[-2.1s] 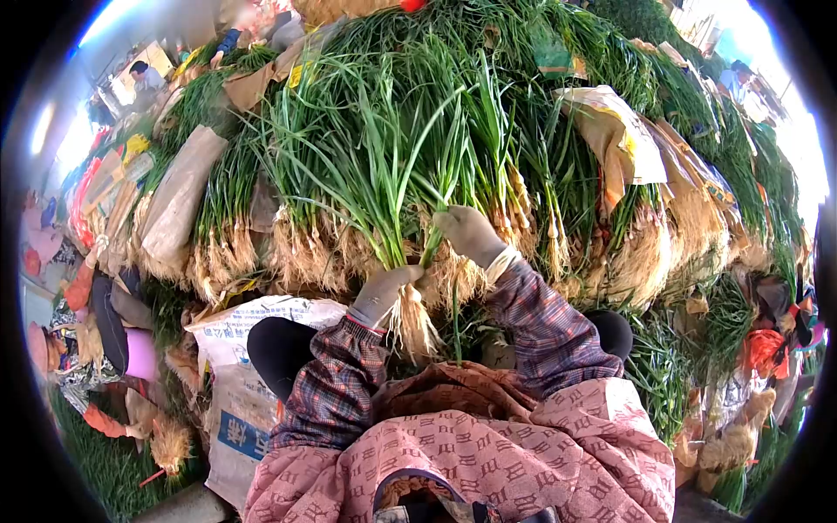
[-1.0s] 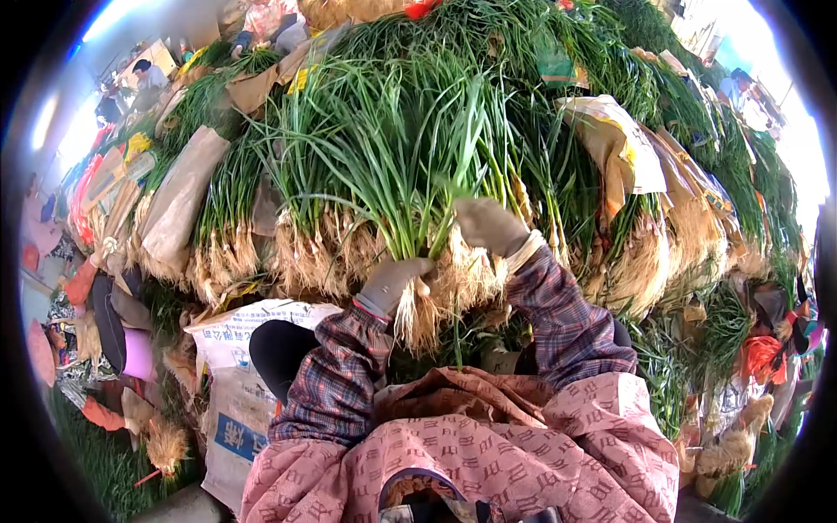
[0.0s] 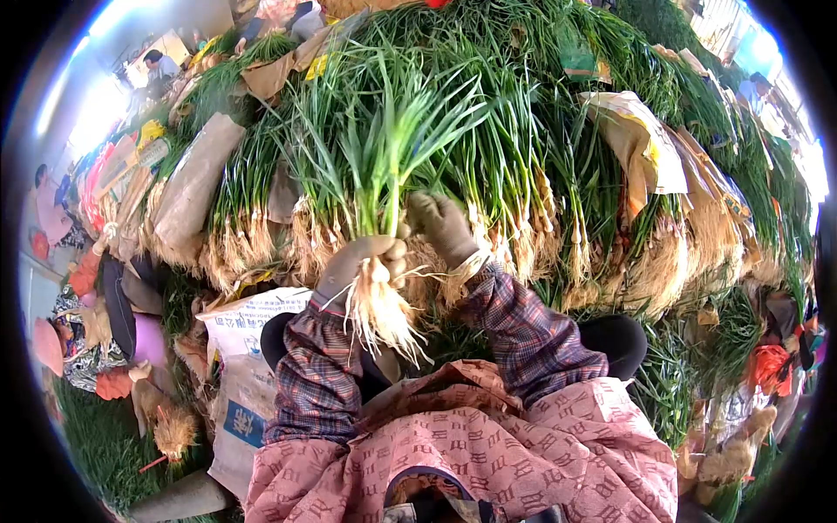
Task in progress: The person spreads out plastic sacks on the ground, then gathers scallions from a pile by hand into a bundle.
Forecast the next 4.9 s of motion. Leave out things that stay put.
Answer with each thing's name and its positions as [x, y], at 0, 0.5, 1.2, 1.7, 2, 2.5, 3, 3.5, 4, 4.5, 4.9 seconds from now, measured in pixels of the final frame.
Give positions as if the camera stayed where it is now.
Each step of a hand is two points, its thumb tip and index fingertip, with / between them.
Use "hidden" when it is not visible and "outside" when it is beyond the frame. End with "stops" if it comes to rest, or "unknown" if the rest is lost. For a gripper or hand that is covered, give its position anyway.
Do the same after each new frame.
bunch of green scallions: [379, 196] [368, 192] [382, 228] [400, 195] [454, 247] [429, 248] [423, 237] [417, 243] [407, 242] [437, 248] [431, 182]
left hand: [387, 239]/[407, 233] [384, 211]/[414, 211] [410, 253]/[426, 256] [441, 204]/[458, 214] [487, 277]/[496, 285] [453, 278]/[465, 282] [454, 264]/[473, 261] [442, 274]/[439, 287] [425, 277]/[441, 280] [461, 276]/[468, 287] [453, 196]/[475, 194]
right hand: [417, 193]/[412, 209] [474, 207]/[486, 212] [513, 166]/[526, 178] [554, 146]/[555, 157] [504, 228]/[478, 236] [529, 291]/[536, 295] [478, 211]/[477, 219] [551, 288]/[555, 288] [447, 173]/[451, 175] [473, 201]/[475, 208] [564, 253]/[562, 247]

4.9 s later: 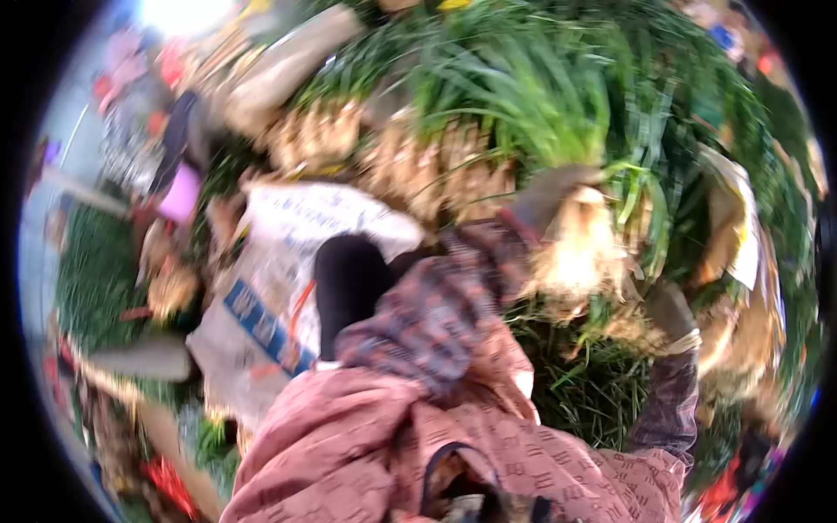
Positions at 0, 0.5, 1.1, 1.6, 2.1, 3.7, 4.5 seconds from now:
bunch of green scallions: [569, 146] [516, 184] [560, 220] [546, 214] [515, 124] [513, 188] [486, 135]
left hand: [587, 171]/[603, 180] [544, 218]/[550, 230] [568, 264]/[571, 275] [548, 257]/[564, 256] [488, 181]/[527, 173] [528, 229]/[535, 240] [486, 172]/[500, 169]
right hand: [641, 281]/[639, 275] [674, 217]/[657, 223] [585, 256]/[566, 244] [587, 217]/[585, 218] [601, 303]/[598, 303] [545, 202]/[535, 204] [614, 250]/[612, 245]

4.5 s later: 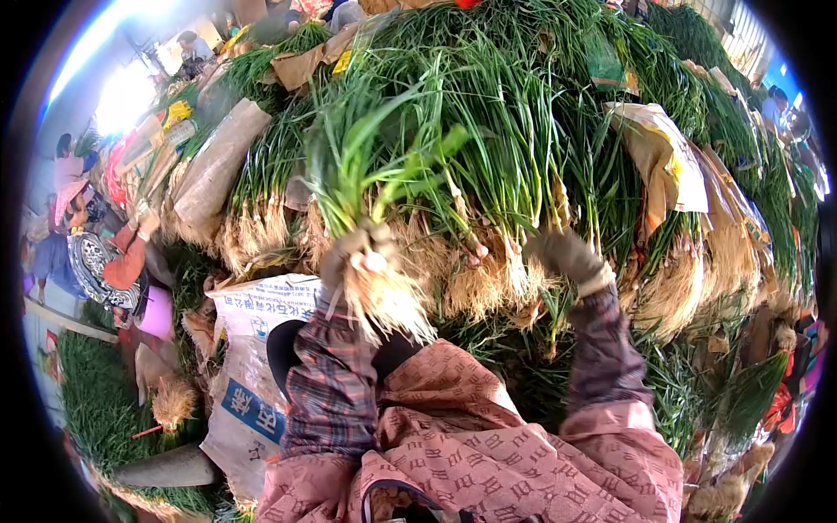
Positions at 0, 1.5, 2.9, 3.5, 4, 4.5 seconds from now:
bunch of green scallions: [353, 203] [383, 229] [380, 221] [368, 221] [363, 223] [331, 175]
left hand: [364, 234]/[375, 226] [400, 260]/[414, 267] [391, 249]/[407, 254] [365, 248]/[386, 249] [370, 257]/[391, 252] [354, 206]/[374, 209]
right hand: [534, 246]/[532, 242] [479, 178]/[481, 177] [417, 236]/[411, 236] [425, 223]/[416, 233] [416, 186]/[395, 207] [493, 309]/[485, 302]

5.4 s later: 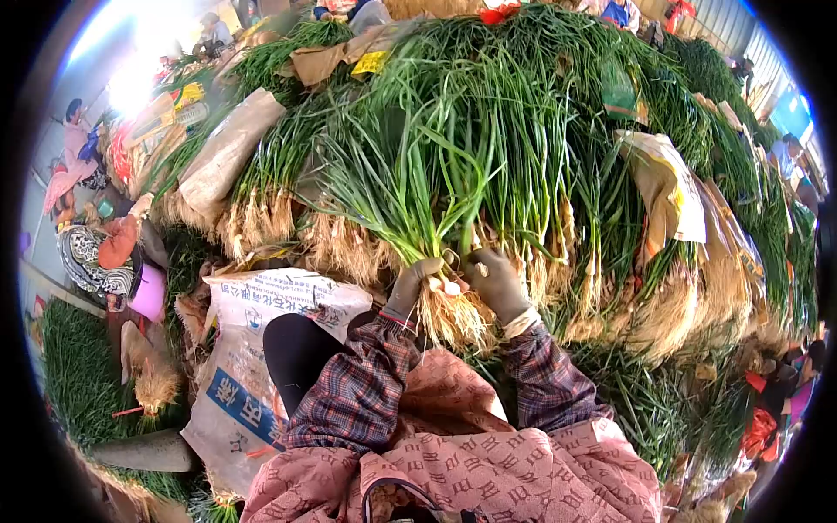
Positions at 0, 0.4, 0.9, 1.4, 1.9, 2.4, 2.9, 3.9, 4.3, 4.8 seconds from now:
bunch of green scallions: [422, 233] [418, 237] [416, 239] [408, 224] [421, 238] [424, 245] [423, 240] [414, 229] [434, 237] [429, 245]
left hand: [435, 259]/[453, 259] [433, 264]/[458, 273] [436, 280]/[443, 287] [409, 258]/[433, 258] [420, 266]/[448, 268] [437, 281]/[447, 286] [425, 271]/[451, 269] [403, 264]/[438, 244] [434, 272]/[458, 262] [415, 274]/[447, 269]
right hand: [471, 262]/[473, 260] [455, 247]/[455, 235] [502, 205]/[500, 211] [498, 243]/[509, 249] [468, 227]/[460, 230] [456, 247]/[468, 247] [504, 226]/[514, 229] [519, 240]/[535, 243] [503, 231]/[502, 232] [463, 222]/[450, 225]

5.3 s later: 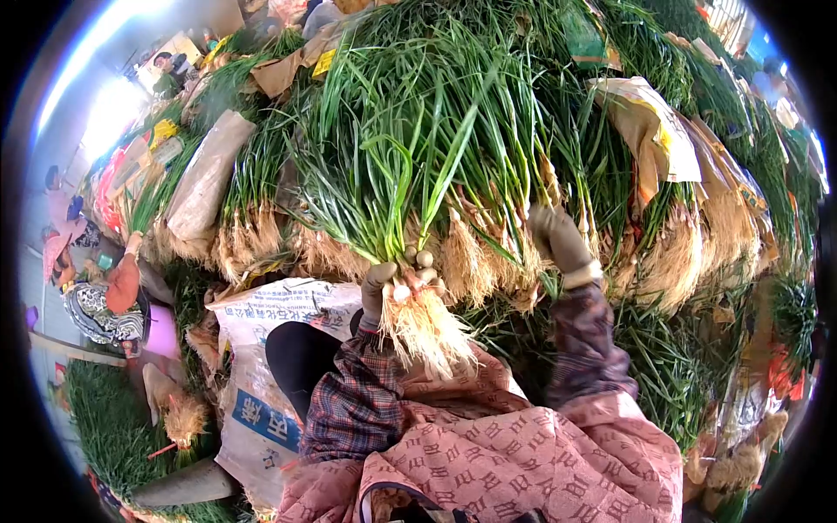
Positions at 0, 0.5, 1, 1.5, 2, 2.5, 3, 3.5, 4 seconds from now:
bunch of green scallions: [391, 235] [398, 231] [421, 237] [415, 238] [415, 243] [406, 231] [415, 234] [399, 237] [399, 235]
left hand: [391, 267]/[418, 251] [397, 264]/[425, 243] [427, 263]/[455, 251] [417, 267]/[446, 270] [430, 275]/[447, 279] [407, 267]/[441, 238] [420, 272]/[447, 260] [389, 272]/[420, 252] [401, 278]/[428, 254]
right hand: [531, 230]/[527, 237] [498, 180]/[514, 188] [468, 205]/[456, 209] [444, 207]/[449, 210] [461, 216]/[465, 216] [513, 236]/[519, 242] [438, 224]/[437, 225] [442, 204]/[426, 225] [500, 180]/[495, 180]

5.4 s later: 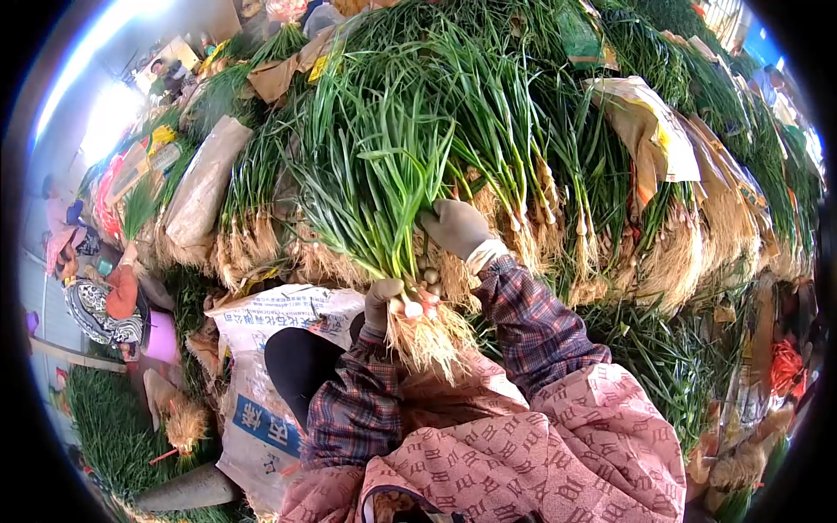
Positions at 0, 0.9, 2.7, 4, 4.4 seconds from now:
bunch of green scallions: [390, 245] [396, 247] [386, 233] [332, 204] [310, 190]
left hand: [395, 283]/[423, 264] [394, 281]/[428, 256] [388, 261]/[420, 248] [314, 237]/[363, 203] [265, 226]/[322, 183]
right hand: [420, 217]/[439, 222] [542, 281]/[543, 304] [490, 145]/[478, 147] [548, 297]/[550, 304] [406, 228]/[410, 187]

